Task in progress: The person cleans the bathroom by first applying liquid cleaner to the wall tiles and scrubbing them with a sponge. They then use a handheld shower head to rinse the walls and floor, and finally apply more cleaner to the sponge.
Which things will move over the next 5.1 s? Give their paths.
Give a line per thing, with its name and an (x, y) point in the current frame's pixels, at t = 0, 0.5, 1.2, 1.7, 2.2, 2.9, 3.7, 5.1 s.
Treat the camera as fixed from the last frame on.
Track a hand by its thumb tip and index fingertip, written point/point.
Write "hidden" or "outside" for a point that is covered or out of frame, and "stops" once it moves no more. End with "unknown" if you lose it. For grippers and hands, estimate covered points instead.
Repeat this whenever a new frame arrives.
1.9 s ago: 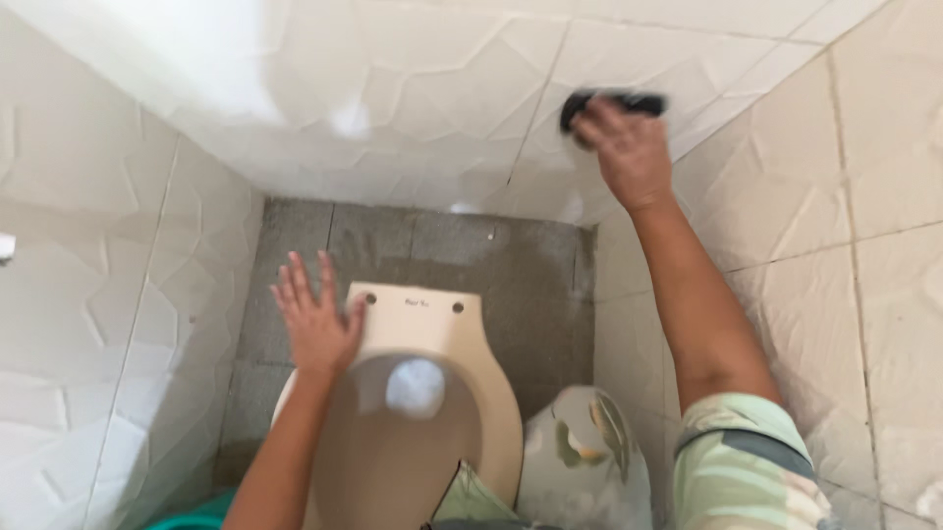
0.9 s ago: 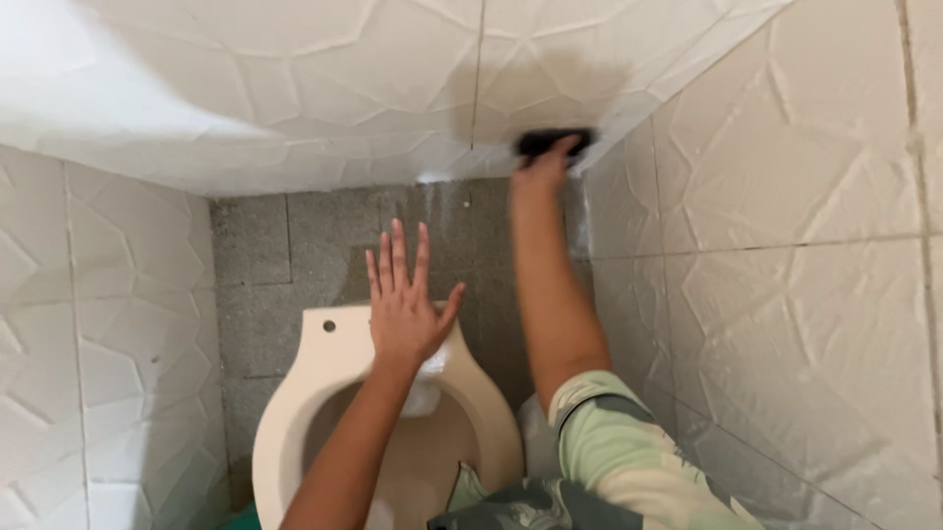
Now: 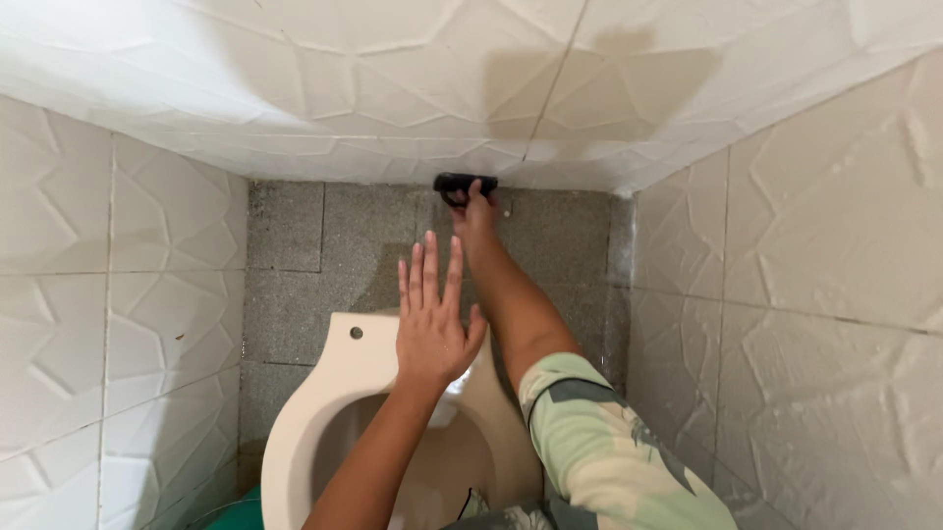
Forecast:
black scrubbing sponge: (464, 185) (508, 191) (510, 160) (400, 153) (332, 154) (276, 158) (201, 128) (227, 164)
left hand: (473, 310)/(451, 241) (476, 307)/(452, 239) (466, 325)/(441, 262) (332, 340)/(271, 292) (318, 333)/(251, 288) (314, 334)/(245, 287) (312, 343)/(234, 296) (308, 338)/(258, 310)
right hand: (478, 183)/(477, 185) (521, 183)/(518, 183) (543, 155)/(566, 165) (403, 181)/(374, 170) (344, 186)/(326, 175) (290, 188)/(284, 182) (238, 161)/(181, 160) (241, 189)/(214, 178)

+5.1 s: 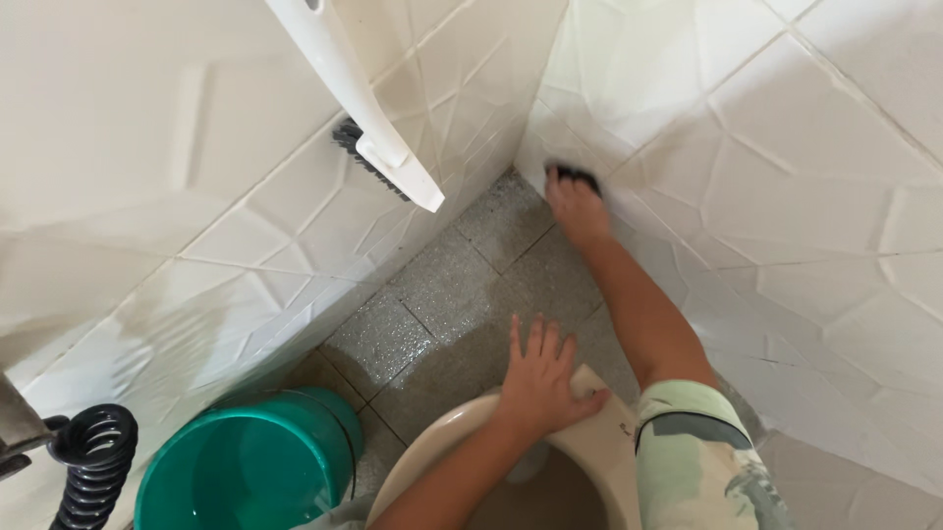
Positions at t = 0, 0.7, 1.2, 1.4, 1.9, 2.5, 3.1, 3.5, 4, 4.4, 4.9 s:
black scrubbing sponge: (573, 178) (662, 267) (653, 413) (442, 440) (299, 468) outside hidden hidden hidden hidden hidden
black handheld shower head with coiled hose: (12, 453) (12, 453) (12, 453) (12, 453) outside outside hidden hidden hidden hidden hidden
left hand: (606, 391)/(566, 328) (605, 394)/(574, 326) (592, 422)/(578, 375) (460, 479)/(411, 403) (258, 471)/(268, 416) outside/(383, 495) unknown
right hand: (562, 200)/(552, 177) (648, 291)/(639, 274) (659, 429)/(673, 406) (461, 484)/(460, 444) outside outside unknown

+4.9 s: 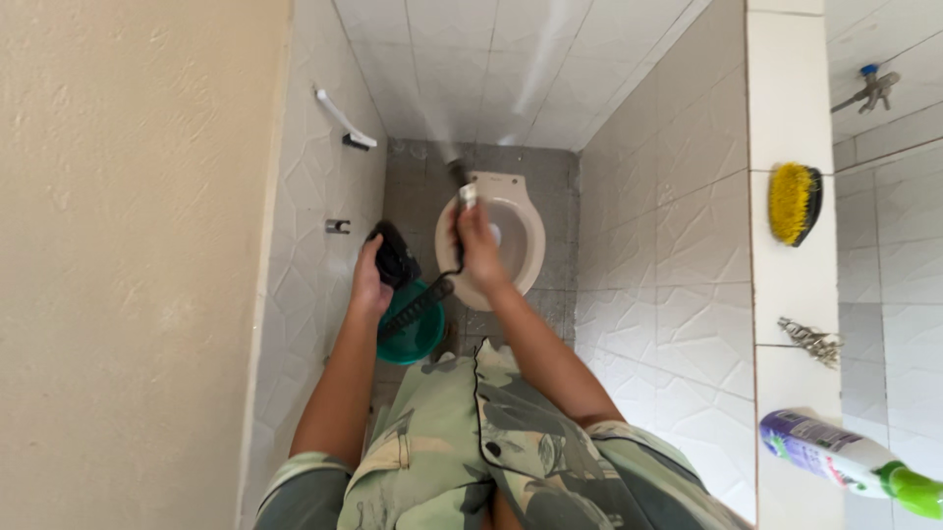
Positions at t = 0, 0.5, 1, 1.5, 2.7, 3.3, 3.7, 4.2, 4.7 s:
black scrubbing sponge: (392, 253) (368, 230) (370, 231) (375, 231) (445, 203) (466, 222) (471, 235) (512, 274) (558, 338)
black handheld shower head with coiled hose: (463, 202) (477, 201) (486, 210) (443, 215) (628, 192) (625, 200) (663, 253) (691, 422) (675, 445)
left hand: (375, 237)/(387, 235) (352, 211)/(364, 209) (352, 210)/(365, 207) (359, 212)/(372, 210) (435, 180)/(449, 182) (462, 200)/(471, 202) (467, 213)/(476, 215) (516, 255)/(521, 258) (565, 320)/(569, 325)
right hand: (467, 215)/(455, 218) (479, 201)/(460, 211) (491, 207)/(471, 220) (444, 213)/(434, 223) (631, 212)/(607, 194) (623, 215)/(606, 211) (659, 261)/(643, 258) (692, 427)/(675, 417) (674, 456)/(671, 446)

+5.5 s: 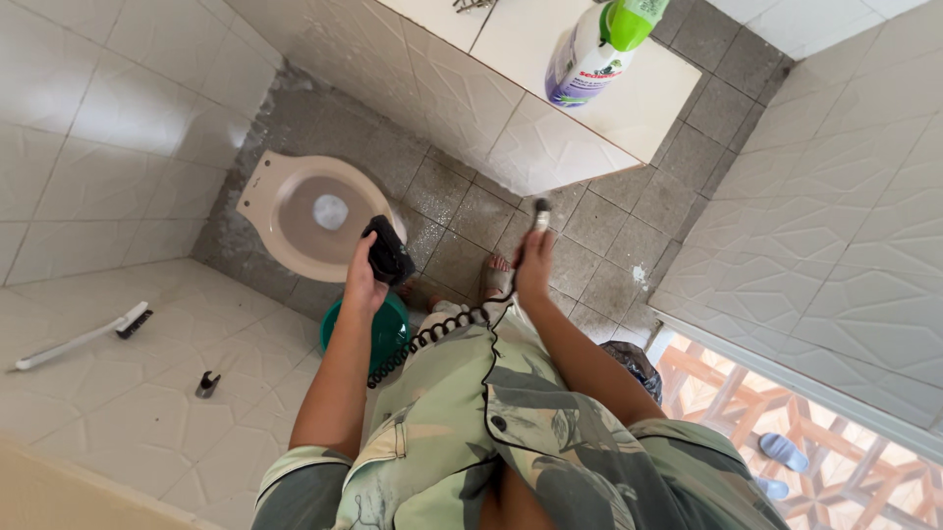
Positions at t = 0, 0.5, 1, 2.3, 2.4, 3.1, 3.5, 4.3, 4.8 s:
black scrubbing sponge: (387, 249) (388, 247) (379, 244) (302, 242) (300, 242) (253, 239) (236, 238) (188, 282) (187, 332)
black handheld shower head with coiled hose: (538, 225) (536, 232) (505, 225) (435, 205) (441, 209) (344, 175) (275, 162) (213, 235) (159, 182)
left hand: (371, 236)/(384, 231) (372, 232)/(385, 228) (361, 229)/(375, 224) (277, 228)/(297, 219) (276, 227)/(297, 220) (226, 226)/(244, 217) (204, 226)/(225, 214) (153, 279)/(174, 265) (156, 334)/(177, 316)
right hand: (536, 231)/(525, 239) (534, 237)/(523, 246) (508, 230)/(497, 239) (433, 211)/(428, 212) (436, 212)/(429, 218) (348, 190)/(338, 192) (277, 183)/(276, 180) (216, 233)/(210, 243) (157, 197)/(171, 202)

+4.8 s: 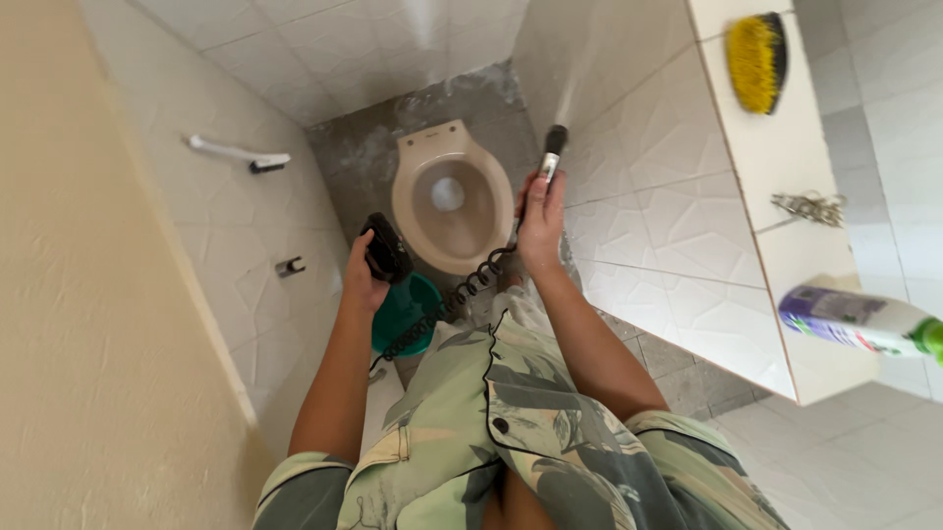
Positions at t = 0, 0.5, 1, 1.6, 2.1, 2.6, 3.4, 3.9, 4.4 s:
black scrubbing sponge: (386, 247) (460, 194) (479, 128) (412, 176) (446, 175) (427, 197) (422, 189) (435, 190) (433, 185)
black handheld shower head with coiled hose: (547, 166) (631, 138) outside (591, 26) (608, 122) (558, 143) (524, 91) (553, 166) (562, 102)
left hand: (367, 231)/(386, 228) (443, 174)/(464, 170) (461, 107)/(477, 105) (390, 161)/(410, 157) (430, 156)/(448, 155) (410, 179)/(429, 178) (404, 169)/(424, 168) (420, 170)/(437, 170) (416, 165)/(435, 165)
right hand: (542, 178)/(528, 180) (622, 149)/(607, 151) outside/(632, 8) (585, 40)/(569, 48) (600, 131)/(592, 135) (555, 152)/(552, 158) (522, 100)/(521, 108) (550, 170)/(554, 177) (556, 118)/(556, 120)

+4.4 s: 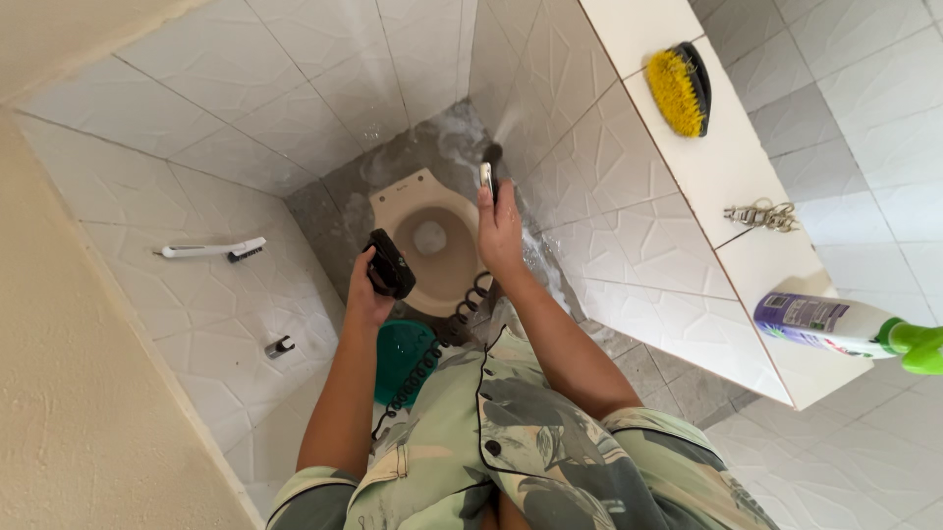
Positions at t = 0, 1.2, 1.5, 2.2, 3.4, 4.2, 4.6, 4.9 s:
black scrubbing sponge: (389, 264) (386, 261) (381, 267) (377, 465) (433, 441) (413, 424) (523, 349) (634, 330)
black handheld shower head with coiled hose: (489, 175) (546, 163) (523, 168) (311, 342) (428, 227) (263, 371) stops
left hand: (369, 248)/(388, 244) (366, 244)/(384, 236) (361, 251)/(381, 245) (357, 476)/(362, 455) (412, 441)/(422, 426) (392, 421)/(400, 408) (509, 336)/(515, 328) (628, 316)/(629, 306)
right hand: (486, 193)/(489, 190) (539, 189)/(524, 188) (517, 192)/(501, 194) (298, 371)/(276, 362) (423, 260)/(422, 239) (419, 355)/(413, 330) (614, 331)/(601, 308) outside

